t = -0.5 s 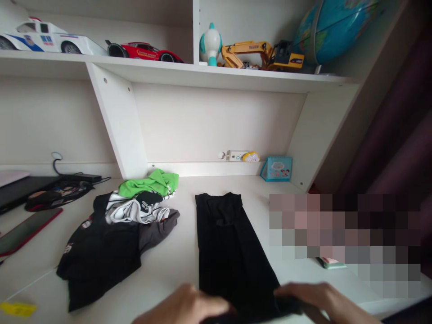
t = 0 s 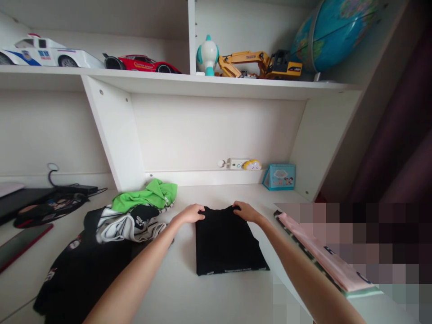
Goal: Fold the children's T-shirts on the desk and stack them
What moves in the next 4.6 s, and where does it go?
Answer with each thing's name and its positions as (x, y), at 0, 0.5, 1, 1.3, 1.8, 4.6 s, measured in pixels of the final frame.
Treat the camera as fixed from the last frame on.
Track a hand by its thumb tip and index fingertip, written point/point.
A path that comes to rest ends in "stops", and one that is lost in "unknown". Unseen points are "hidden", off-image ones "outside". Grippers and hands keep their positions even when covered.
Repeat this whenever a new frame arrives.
black T-shirt with white lettering: (227, 241) (226, 238) (232, 192) (233, 237) (242, 245) (323, 243)
left hand: (205, 218)/(206, 216) (203, 214)/(203, 209) (205, 192)/(209, 189) (210, 224)/(216, 215) (214, 230)/(216, 223) (157, 202)/(155, 202)
right hand: (236, 211)/(233, 209) (234, 206)/(236, 205) (258, 203)/(255, 199) (255, 240)/(245, 236) (249, 275)/(239, 264) (309, 233)/(305, 223)

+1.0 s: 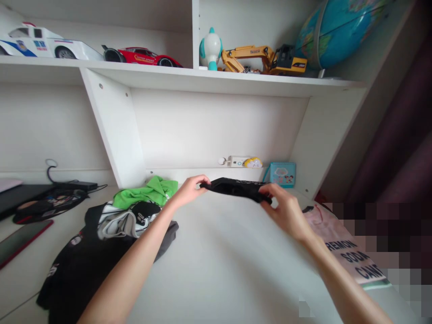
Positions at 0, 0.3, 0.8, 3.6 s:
black T-shirt with white lettering: (235, 189) (235, 234) (244, 241) (323, 240)
left hand: (207, 190)/(210, 187) (211, 221)/(217, 213) (216, 227)/(217, 220) (158, 199)/(156, 199)
right hand: (260, 201)/(258, 196) (257, 237)/(247, 233) (252, 271)/(241, 260) (309, 230)/(305, 220)

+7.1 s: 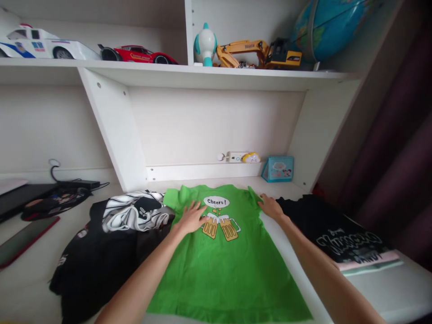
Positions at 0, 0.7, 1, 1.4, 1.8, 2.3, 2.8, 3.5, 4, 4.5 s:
green T-shirt with beer mug print: (226, 248) (226, 242) (224, 237) (223, 239) (222, 241) (226, 246) (222, 238) (225, 238) (227, 239) (235, 236)
left hand: (211, 218)/(208, 206) (203, 207)/(197, 198) (189, 202)/(186, 195) (191, 204)/(190, 195) (207, 223)/(205, 207) (204, 195)/(204, 189) (202, 197)/(197, 189) (174, 198)/(174, 195) (173, 196)/(171, 193) unknown
right hand: (260, 203)/(259, 199) (229, 208)/(230, 200) (231, 210)/(236, 200) (235, 219)/(240, 206) (249, 245)/(251, 224) (243, 213)/(240, 207) (228, 192)/(231, 185) (189, 300)/(183, 294) (193, 307)/(188, 296) (225, 263)/(227, 269)

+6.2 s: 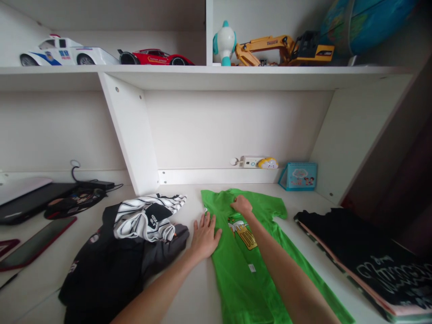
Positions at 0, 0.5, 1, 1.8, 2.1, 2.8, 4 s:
green T-shirt with beer mug print: (253, 254) (253, 251) (243, 250) (246, 255) (246, 260) (247, 259) (232, 264)
left hand: (220, 230)/(215, 217) (221, 231)/(217, 217) (216, 232)/(211, 213) (216, 206)/(208, 198) (218, 216)/(215, 206) (216, 214)/(215, 206) (218, 204)/(214, 196)
right hand: (232, 203)/(235, 202) (218, 203)/(215, 196) (213, 210)/(210, 204) (242, 319)/(226, 289) (275, 215)/(276, 212) (268, 199)/(272, 199) outside/(259, 293)

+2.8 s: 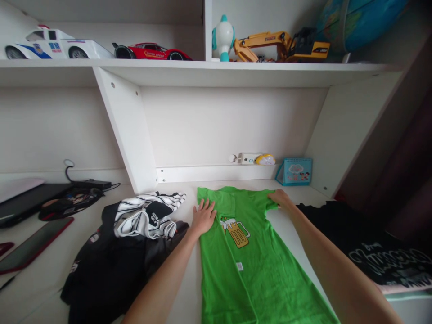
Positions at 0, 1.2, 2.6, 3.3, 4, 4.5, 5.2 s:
green T-shirt with beer mug print: (246, 252) (240, 266) outside (236, 246) (257, 223) (251, 241) (268, 277)
left hand: (215, 210)/(214, 202) (217, 200)/(213, 192) (217, 313)/(223, 289) (206, 216)/(204, 213) (215, 238)/(221, 226) (228, 227)/(226, 221) (241, 238)/(232, 218)
right hand: (265, 195)/(269, 194) (275, 313)/(260, 283) (320, 313)/(298, 293) (243, 210)/(244, 205) (287, 230)/(282, 225) (276, 252)/(269, 253) (267, 241)/(257, 223)

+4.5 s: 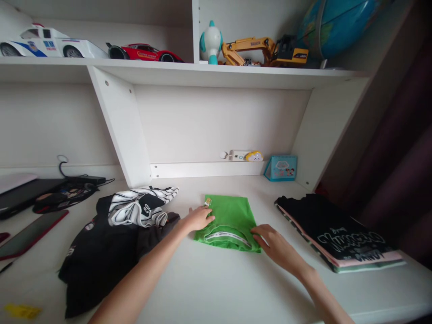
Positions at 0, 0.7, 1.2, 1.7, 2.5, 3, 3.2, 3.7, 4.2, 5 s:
green T-shirt with beer mug print: (228, 222) (239, 249) (232, 241) (244, 233) (331, 223) (329, 223) (339, 231) stops
white T-shirt with black stripes: (138, 207) (138, 207) (138, 207) (138, 207) (138, 207) (144, 208) (144, 208) (224, 208) (229, 204) (230, 178)
left hand: (215, 216)/(214, 212) (226, 225)/(220, 209) (207, 235)/(206, 227) (228, 240)/(223, 224) (317, 249)/(300, 218) (159, 202)/(156, 192) (149, 195)/(146, 194) (206, 181)/(207, 174) (240, 202)/(242, 191) (195, 158)/(192, 161)
right hand: (254, 236)/(250, 237) (246, 226)/(240, 212) (253, 226)/(255, 221) (258, 223)/(256, 218) (341, 211)/(350, 200) (309, 216)/(305, 213) (280, 208)/(278, 205) (228, 206)/(229, 203) (237, 192)/(236, 192) (261, 145)/(264, 135)

